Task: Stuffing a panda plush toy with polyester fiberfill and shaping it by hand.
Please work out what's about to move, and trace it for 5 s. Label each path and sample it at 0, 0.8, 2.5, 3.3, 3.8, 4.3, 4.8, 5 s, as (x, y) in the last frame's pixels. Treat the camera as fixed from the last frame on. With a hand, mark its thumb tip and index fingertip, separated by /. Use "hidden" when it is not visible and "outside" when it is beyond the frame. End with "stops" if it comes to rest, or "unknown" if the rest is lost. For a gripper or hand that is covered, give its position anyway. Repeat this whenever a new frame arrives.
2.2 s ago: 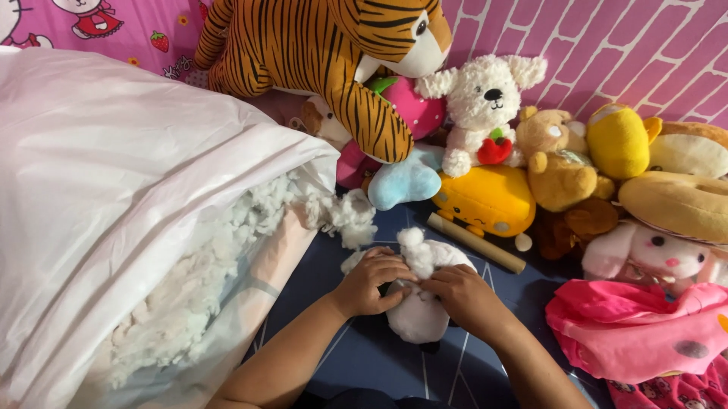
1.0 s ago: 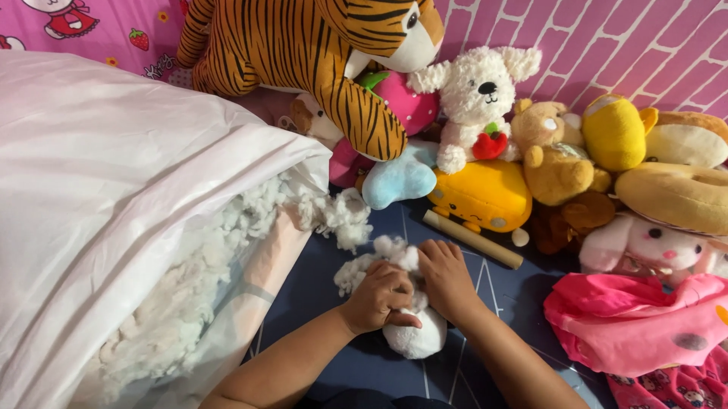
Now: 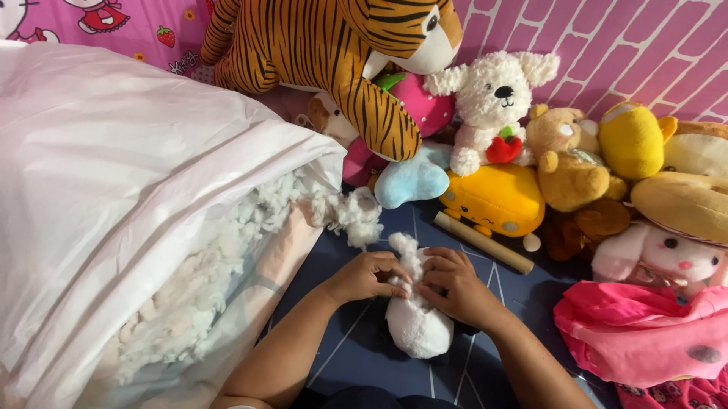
black and white panda plush: (420, 308) (419, 308) (425, 298) (412, 302) (411, 307) (414, 300) (411, 295) (408, 295)
left hand: (407, 297)/(409, 281) (428, 312)/(399, 309) (421, 300)/(398, 299) (406, 286)/(396, 244) (396, 292)/(398, 262) (407, 326)/(417, 294) (415, 304)/(394, 293) (412, 305)/(389, 290)
right hand: (416, 289)/(427, 292) (419, 302)/(432, 293) outside/(421, 401) (417, 283)/(414, 262) (417, 301)/(409, 298) (420, 280)/(408, 255) (416, 295)/(423, 289) (409, 287)/(413, 269)

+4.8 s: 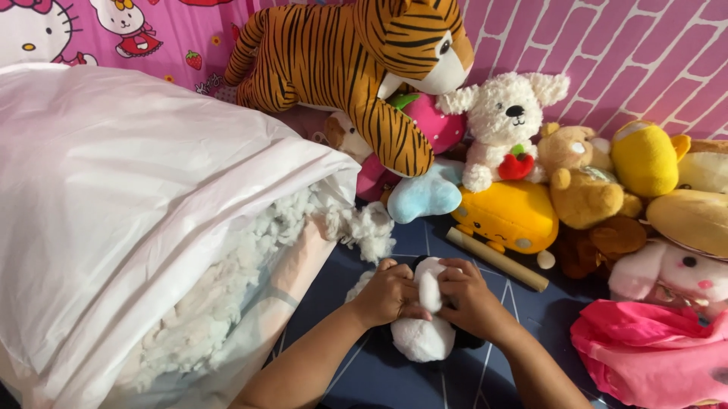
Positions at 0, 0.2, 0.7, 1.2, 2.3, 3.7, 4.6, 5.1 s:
black and white panda plush: (425, 310) (422, 310) (418, 297) (417, 297) (413, 291) (419, 294) stops
left hand: (430, 319)/(408, 308) (427, 319)/(403, 305) (413, 292)/(399, 293) (414, 301)/(396, 292) (414, 285)/(405, 228) (408, 276)/(411, 244) (406, 271)/(406, 257) (413, 275)/(420, 241)
right hand: (430, 310)/(437, 304) (422, 302)/(426, 283) (417, 301)/(399, 286) (402, 283)/(412, 282) (426, 281)/(417, 237) (430, 276)/(415, 242) (424, 280)/(412, 254) (424, 280)/(411, 249)

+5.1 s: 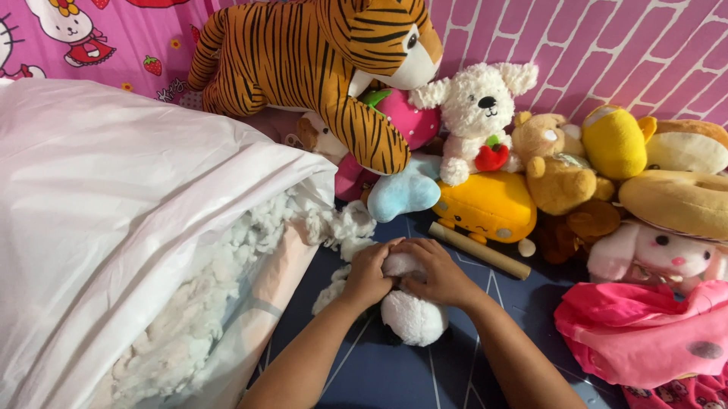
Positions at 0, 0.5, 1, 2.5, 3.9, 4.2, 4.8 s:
left hand: (398, 276)/(403, 241) (396, 273)/(400, 234) (397, 278)/(395, 260) (405, 283)/(398, 249) stops

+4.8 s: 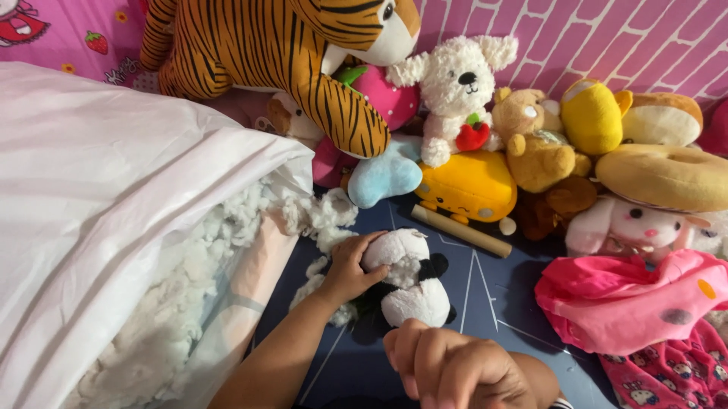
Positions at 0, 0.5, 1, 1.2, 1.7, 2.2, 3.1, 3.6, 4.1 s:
right hand: (496, 407)/outside (404, 274)/(402, 231) (409, 274)/(398, 236) (405, 275)/(395, 237) (408, 265)/(397, 236) (407, 275)/(396, 238) (400, 274)/(392, 236) (403, 274)/(395, 239) (410, 270)/(391, 236)

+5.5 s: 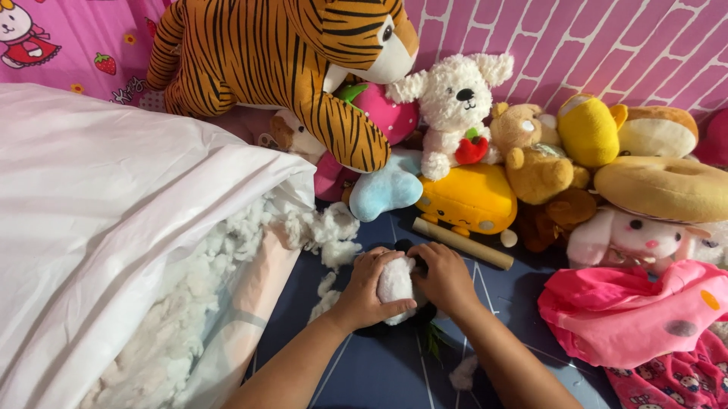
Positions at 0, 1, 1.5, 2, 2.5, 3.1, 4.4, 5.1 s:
black and white panda plush: (404, 289) (409, 293) (408, 292) (406, 290) (400, 287) (409, 293) (414, 303) (412, 299)
left hand: (414, 309)/(400, 255) (414, 289)/(397, 277) (412, 286)/(393, 281) (407, 282)/(388, 282) (413, 298)/(395, 264) (402, 286)/(378, 234) (411, 303)/(387, 247) (395, 286)/(383, 250)
right hand: (414, 276)/(409, 256) (411, 280)/(406, 264) (414, 291)/(401, 261) (423, 285)/(406, 250) (425, 263)/(418, 233) (411, 275)/(408, 231) (417, 285)/(410, 242) (420, 274)/(409, 241)

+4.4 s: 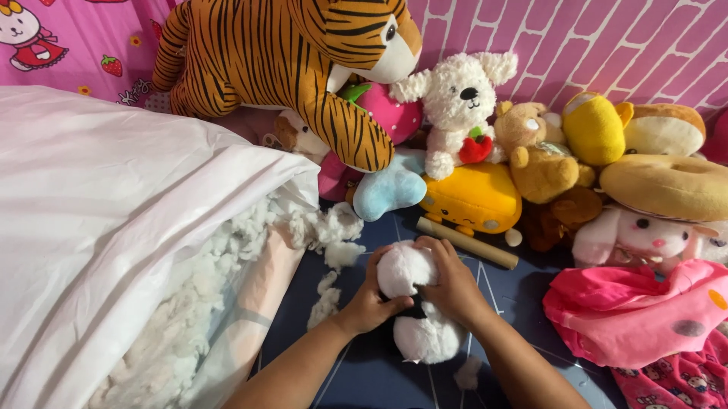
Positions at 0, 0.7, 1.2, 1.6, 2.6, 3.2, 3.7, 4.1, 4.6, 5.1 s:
black and white panda plush: (417, 302) (416, 298) (416, 297) (413, 293) (413, 292) (413, 292) (403, 261) (426, 265) (414, 268) (407, 285)
loose white fiberfill clump: (324, 302) (324, 302) (324, 302) (324, 302) (324, 302) (324, 302) (324, 302) (328, 308) (366, 293) (372, 271)
left hand: (414, 302)/(391, 246) (399, 285)/(387, 249) (403, 286)/(389, 245) (399, 280)/(383, 240) (407, 287)/(385, 242) (413, 295)/(384, 241) (408, 282)/(367, 228) (368, 330)/(367, 265) (362, 253)/(360, 248) (383, 266)/(375, 268)
right hand: (421, 284)/(414, 241) (424, 273)/(413, 240) (422, 288)/(408, 233) (421, 283)/(409, 228) (421, 288)/(410, 225) (425, 288)/(415, 224) (423, 289)/(419, 244) (443, 290)/(433, 244) (435, 295)/(415, 247) (391, 303)/(380, 286)

